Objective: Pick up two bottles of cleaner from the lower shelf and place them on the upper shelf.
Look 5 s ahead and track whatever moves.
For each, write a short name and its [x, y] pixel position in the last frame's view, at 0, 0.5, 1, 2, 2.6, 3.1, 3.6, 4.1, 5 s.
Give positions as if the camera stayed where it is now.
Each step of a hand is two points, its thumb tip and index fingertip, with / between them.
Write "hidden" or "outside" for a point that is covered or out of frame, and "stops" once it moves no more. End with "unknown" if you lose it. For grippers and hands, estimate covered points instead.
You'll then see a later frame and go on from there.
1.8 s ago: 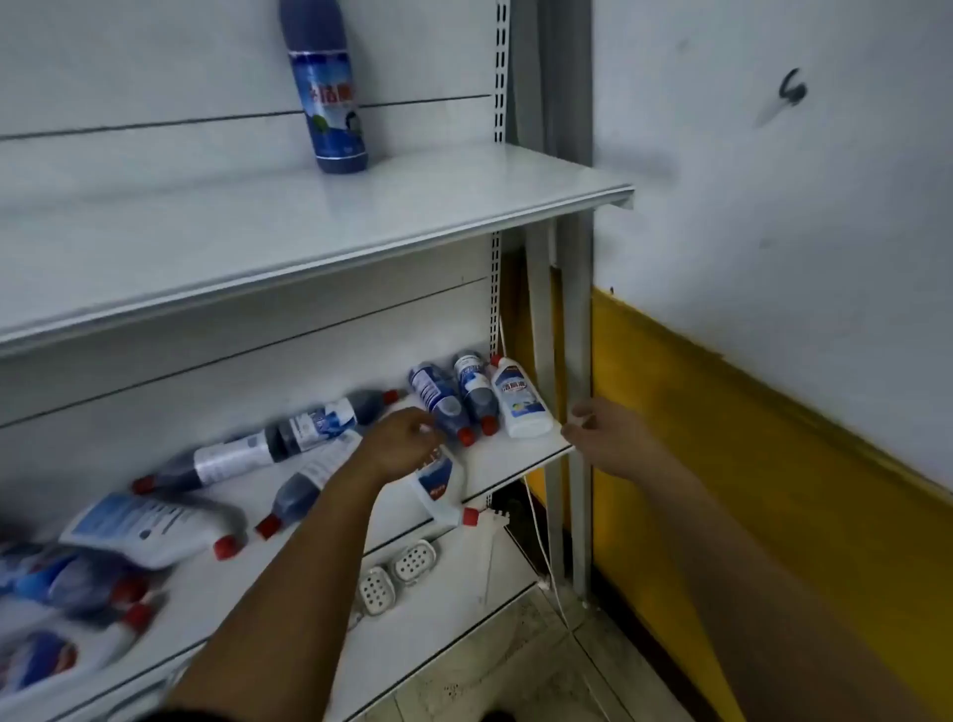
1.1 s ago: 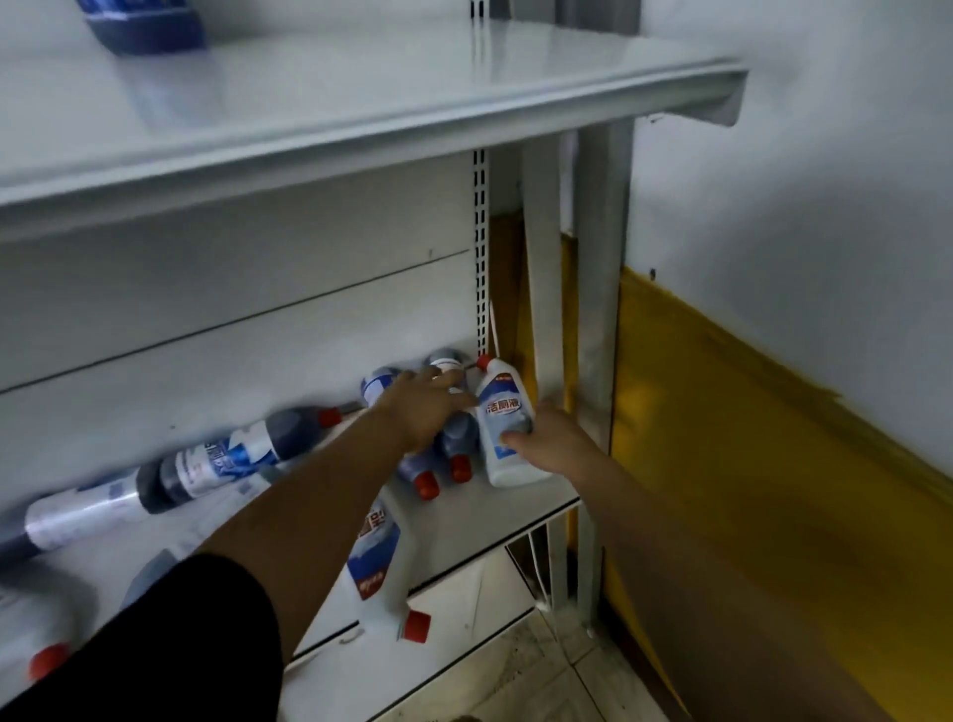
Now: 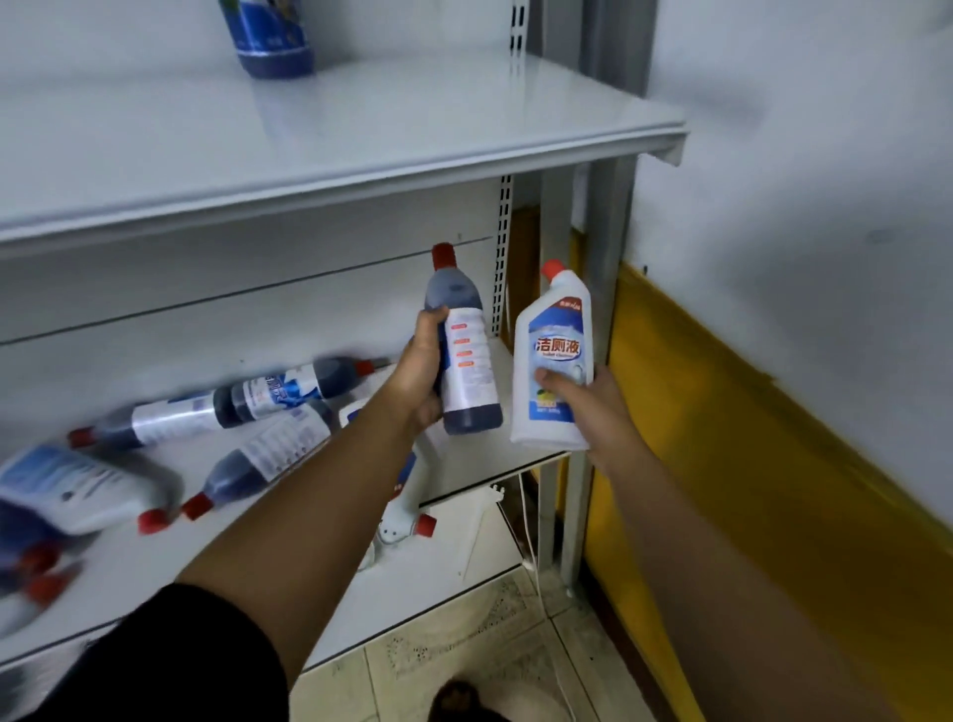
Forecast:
white angled-neck cleaner bottle: [552, 362] [637, 387] [332, 159] outside outside outside outside outside outside
blue cleaner bottle with white label: [462, 342] [467, 391] outside hidden hidden hidden hidden hidden hidden
left hand: [452, 305]/[474, 337] [465, 337]/[489, 355] outside/[91, 181] unknown
right hand: [531, 375]/[552, 361] [607, 418]/[625, 382] [305, 262]/[385, 186] outside outside outside outside outside outside

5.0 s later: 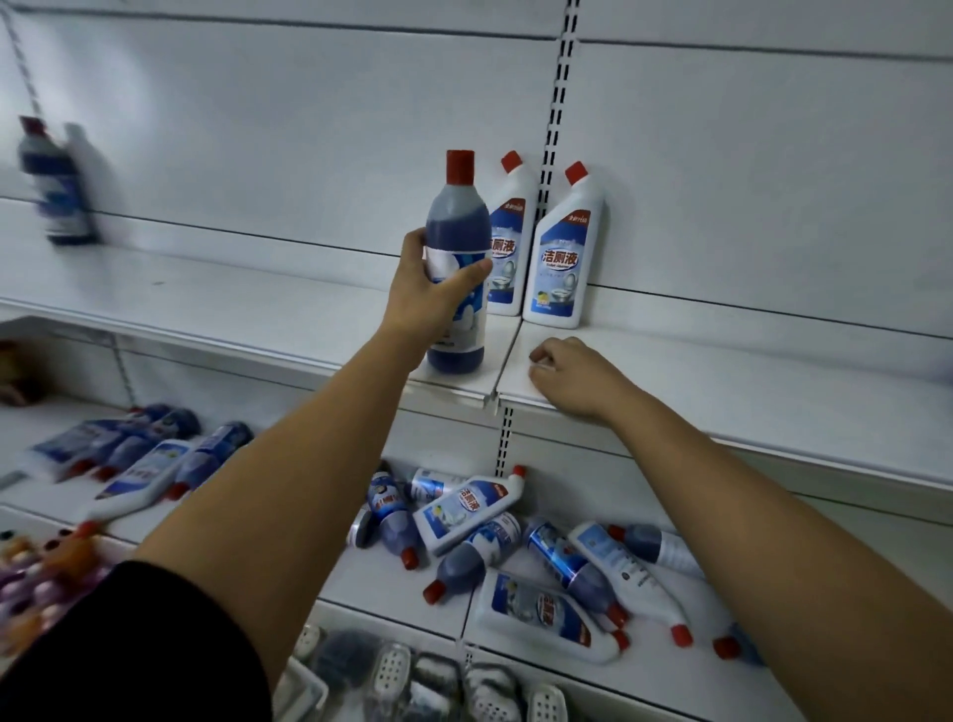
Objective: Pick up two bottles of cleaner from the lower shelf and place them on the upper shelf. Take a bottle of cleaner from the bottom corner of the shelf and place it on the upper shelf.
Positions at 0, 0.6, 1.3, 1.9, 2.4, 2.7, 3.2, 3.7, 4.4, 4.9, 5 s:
blue cleaner bottle with white label: [457, 268] [76, 203] outside [39, 186] [60, 184] [51, 181] [51, 181] hidden hidden hidden hidden
left hand: [482, 263]/[442, 234] [123, 198]/[87, 171] outside [71, 190]/[47, 170] [91, 204]/[56, 173] [82, 225]/[79, 214] [78, 276]/[110, 275] [188, 333]/[229, 322] [550, 604]/[579, 559] outside/[895, 677] outside/[935, 676]
right hand: [531, 368]/[531, 358] [257, 319]/[275, 312] [32, 279]/[69, 269] [18, 270]/[54, 262] [24, 272]/[57, 261] [29, 270]/[71, 263] [102, 285]/[141, 282] [205, 356]/[254, 343] [593, 671]/[663, 652] outside outside

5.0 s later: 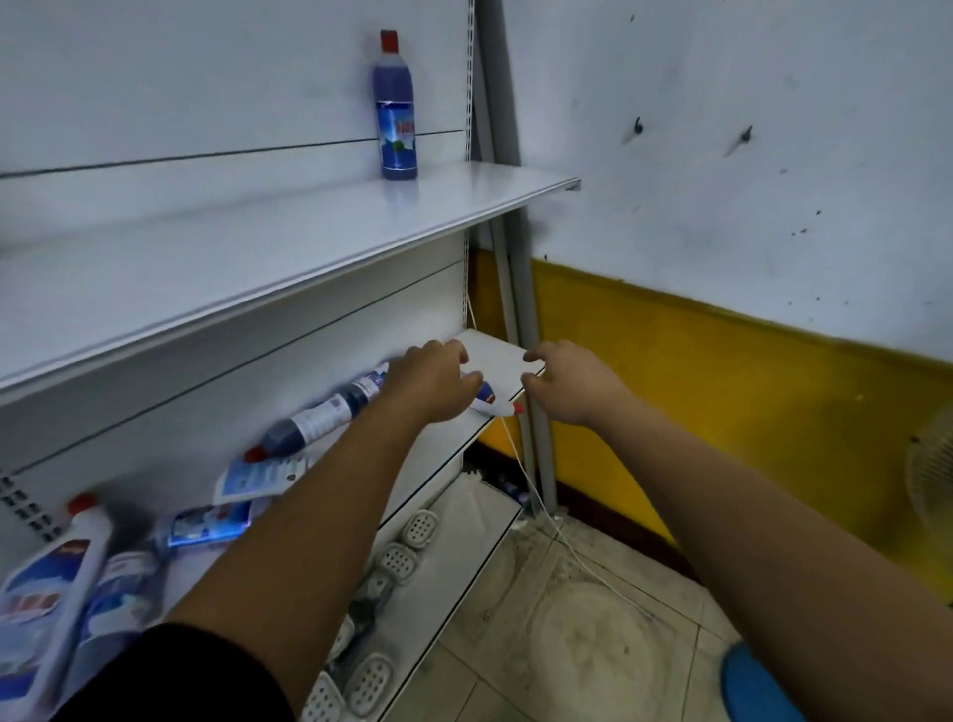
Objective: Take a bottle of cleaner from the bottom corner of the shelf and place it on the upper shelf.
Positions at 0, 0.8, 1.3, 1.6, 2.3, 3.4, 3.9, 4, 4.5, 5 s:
blue cleaner bottle with blue label: hidden hidden hidden [515, 484] [515, 484] [509, 485] [505, 481] [506, 479] [516, 470] [535, 452]
left hand: [479, 372]/[463, 356] [527, 332]/[511, 331] [564, 407]/[557, 407] [524, 449]/[515, 443] [497, 504]/[488, 500] [491, 512]/[484, 510] [494, 509]/[487, 506] [495, 507]/[487, 506] [499, 482]/[498, 488] [527, 447]/[523, 451]
right hand: [521, 373]/[526, 350] [566, 334]/[557, 326] [559, 404]/[555, 405] [543, 456]/[537, 452] [525, 503]/[525, 499] [512, 495]/[512, 486] [513, 490]/[511, 478] [513, 490]/[512, 474] [523, 481]/[525, 468] [543, 474]/[543, 457]

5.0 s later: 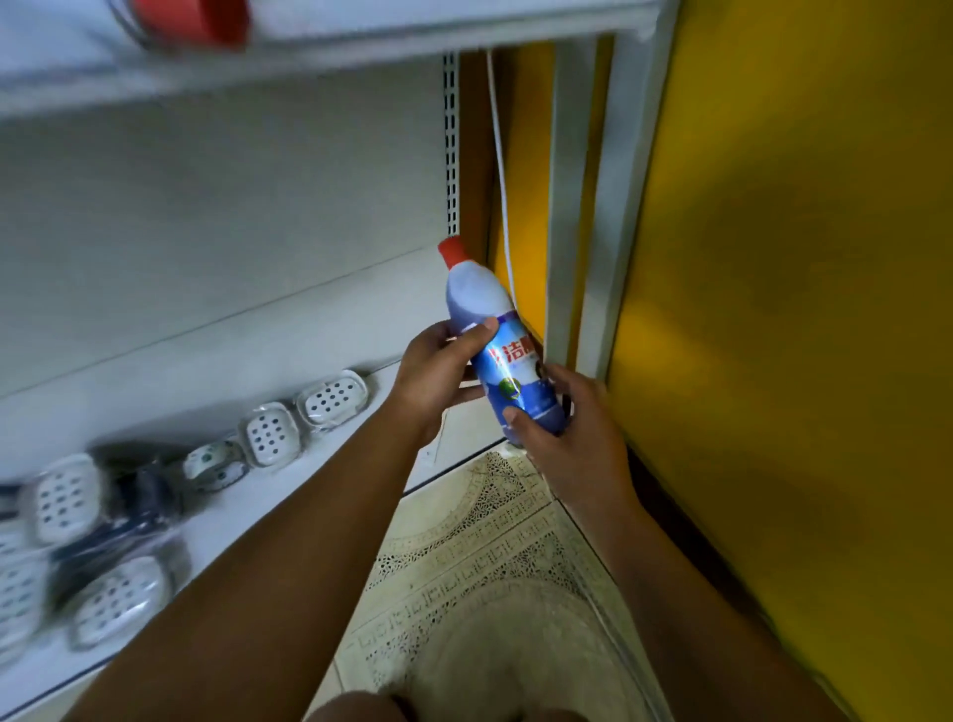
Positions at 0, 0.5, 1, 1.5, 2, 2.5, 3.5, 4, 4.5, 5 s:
white angled-neck cleaner bottle: [164, 15] [164, 15] [164, 15] [241, 73] outside hidden hidden hidden hidden hidden
left hand: [494, 324]/[490, 332] outside outside [75, 1]/outside unknown
right hand: [503, 411]/[534, 366] [890, 333]/[909, 233] unknown

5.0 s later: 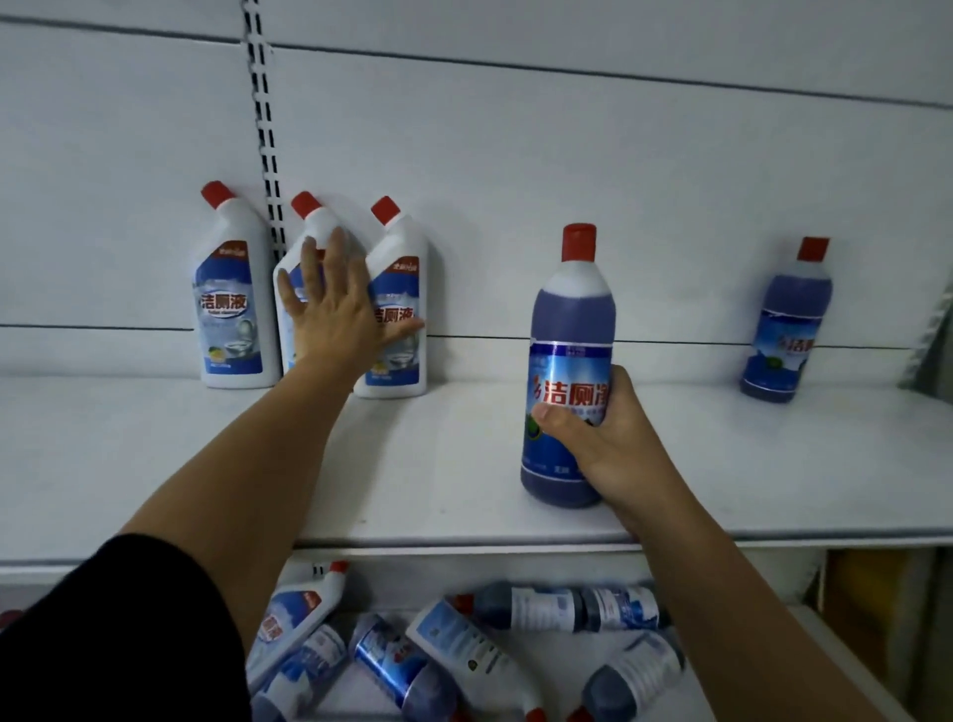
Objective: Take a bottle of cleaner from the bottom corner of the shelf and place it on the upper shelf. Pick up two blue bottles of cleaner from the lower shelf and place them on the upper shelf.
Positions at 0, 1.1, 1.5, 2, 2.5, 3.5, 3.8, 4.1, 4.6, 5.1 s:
blue cleaner bottle with blue label: [569, 372] [640, 353] [787, 346] [789, 322] [756, 313] [801, 318] stops
blue cleaner bottle with white label: [631, 679] [631, 679] [631, 679] [631, 679] [631, 679] [631, 679] [631, 679] [631, 679] [636, 694] [750, 654]
blue cleaner bottle with white label: [625, 607] [625, 607] [625, 607] [625, 607] [625, 607] [625, 607] [625, 607] [625, 607] [644, 607] [650, 620]
left hand: [423, 316]/[350, 240] [557, 447]/[519, 419] [709, 440]/[655, 413] [727, 432]/[676, 411] [722, 431]/[677, 410] [699, 520]/[664, 484] [628, 669]/[631, 588] [579, 636]/[570, 595] [625, 617]/[611, 595] [654, 636]/[629, 599]
right hand: [533, 406]/[564, 366] [627, 420]/[661, 369] [838, 408]/[860, 365] [850, 368]/[856, 338] [803, 372]/[799, 367] [792, 517]/[765, 487] [755, 679]/[750, 594] [694, 712]/[677, 648] [652, 717]/[625, 655] [738, 659]/[750, 638]

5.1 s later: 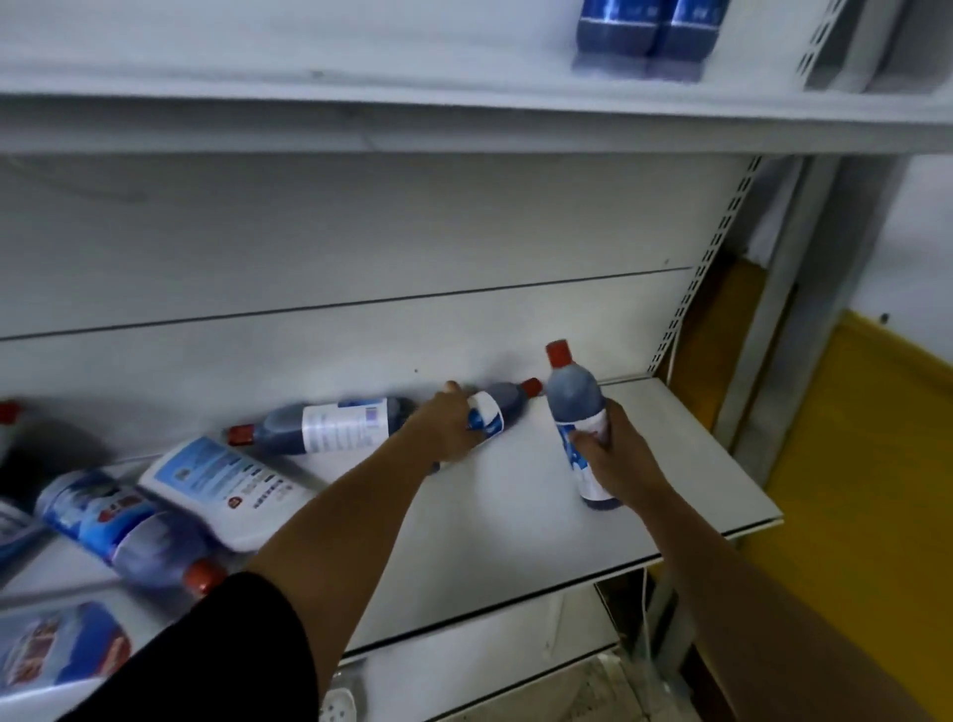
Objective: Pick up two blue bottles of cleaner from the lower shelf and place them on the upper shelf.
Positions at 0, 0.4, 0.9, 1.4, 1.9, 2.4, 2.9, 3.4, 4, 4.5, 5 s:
blue cleaner bottle with white label: [582, 427] [563, 442] [587, 564] [611, 582] hidden hidden hidden hidden hidden hidden hidden
blue cleaner bottle with white label: [485, 414] [473, 430] [441, 527] [112, 483] hidden hidden hidden hidden hidden hidden hidden
left hand: [482, 429]/[459, 396] [505, 441]/[470, 418] [459, 581]/[443, 531] unknown
right hand: [568, 434]/[585, 412] [529, 428]/[561, 438] [591, 527]/[563, 544] unknown

